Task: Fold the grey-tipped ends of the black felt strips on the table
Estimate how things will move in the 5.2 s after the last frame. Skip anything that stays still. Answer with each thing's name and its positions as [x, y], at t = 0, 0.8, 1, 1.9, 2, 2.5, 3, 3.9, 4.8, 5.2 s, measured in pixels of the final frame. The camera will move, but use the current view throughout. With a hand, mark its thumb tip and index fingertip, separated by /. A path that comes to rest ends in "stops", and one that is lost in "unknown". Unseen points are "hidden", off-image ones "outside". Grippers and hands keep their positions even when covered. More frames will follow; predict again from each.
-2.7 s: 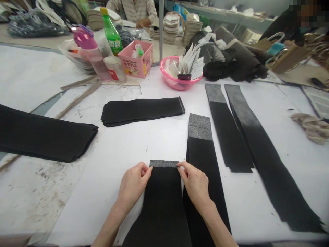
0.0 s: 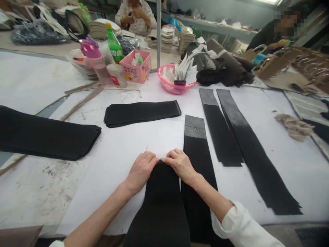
grey-tipped black felt strip: [161, 208] [162, 205] [162, 205] [164, 209] [164, 210] [164, 209] [165, 209] [166, 207] stops
left hand: [157, 163]/[157, 164] [154, 166]/[158, 160] [153, 164]/[156, 160] [154, 166]/[159, 159] [157, 167]/[161, 160] [158, 167]/[165, 160] [159, 169]/[167, 160] [163, 168]/[173, 160] stops
right hand: [166, 161]/[162, 160] [166, 163]/[161, 160] [166, 163]/[161, 160] [166, 164]/[162, 160] [167, 163]/[162, 160] [170, 163]/[169, 162] [174, 163]/[172, 162] [180, 163]/[176, 162] [183, 164]/[177, 161] [183, 164]/[177, 161]

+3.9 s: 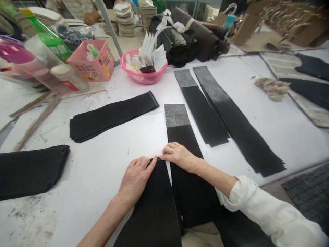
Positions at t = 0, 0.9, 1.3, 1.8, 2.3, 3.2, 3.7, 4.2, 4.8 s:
grey-tipped black felt strip: [156, 208] [157, 203] [156, 206] [152, 207] [151, 216] [116, 168] [72, 219] [68, 181] [63, 130]
left hand: [148, 168]/[156, 157] [150, 168]/[159, 157] [150, 168]/[159, 157] [137, 172]/[145, 161] [129, 174]/[135, 165] unknown
right hand: [164, 159]/[160, 158] [167, 158]/[161, 157] [168, 158]/[160, 158] [167, 160]/[161, 158] [152, 163]/[154, 158] [146, 114]/[150, 121] [117, 107]/[125, 120] [141, 84]/[140, 89] [149, 67]/[153, 79]

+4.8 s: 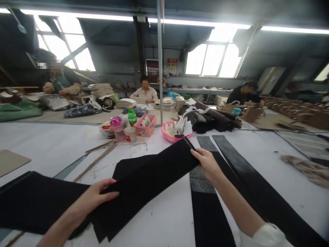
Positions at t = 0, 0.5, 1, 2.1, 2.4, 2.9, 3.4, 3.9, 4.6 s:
grey-tipped black felt strip: [147, 184] [146, 166] [147, 166] [150, 174] stops
grey-tipped black felt strip: [210, 220] [210, 220] [210, 220] [210, 220] [210, 220] outside outside outside outside
left hand: [120, 191]/[121, 186] [123, 164]/[121, 164] [123, 164]/[118, 161] outside outside outside outside outside outside
right hand: [191, 150]/[191, 154] [180, 158]/[181, 158] [180, 157]/[182, 155] outside outside outside outside outside outside

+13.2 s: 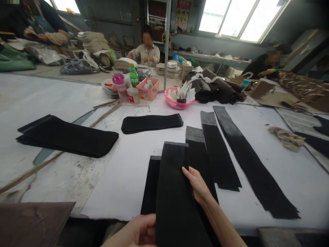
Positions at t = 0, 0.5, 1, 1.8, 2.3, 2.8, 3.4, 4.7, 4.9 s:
grey-tipped black felt strip: [176, 200] [159, 203] [162, 174] [161, 171] stops
left hand: [163, 233]/[173, 218] [152, 176]/[152, 170] [154, 172]/[153, 171] [151, 164]/[148, 172] stops
right hand: [184, 167]/[179, 168] [170, 188]/[164, 190] [172, 166]/[176, 173] [171, 162]/[175, 168] [171, 161]/[174, 167] stops

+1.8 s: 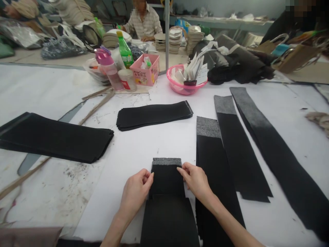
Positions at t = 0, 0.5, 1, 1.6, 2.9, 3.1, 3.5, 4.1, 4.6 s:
left hand: [153, 174]/[150, 183] [154, 172]/[150, 182] [153, 172]/[149, 183] [154, 173]/[149, 184] [153, 173]/[149, 183] [153, 173]/[149, 183] [156, 175]/[162, 166] stops
right hand: [180, 168]/[185, 177] [179, 167]/[184, 174] [180, 166]/[183, 173] [181, 166]/[183, 172] [181, 166]/[183, 172] [181, 166]/[183, 172] [181, 166]/[183, 172] [179, 171]/[173, 165] [173, 164]/[173, 162]

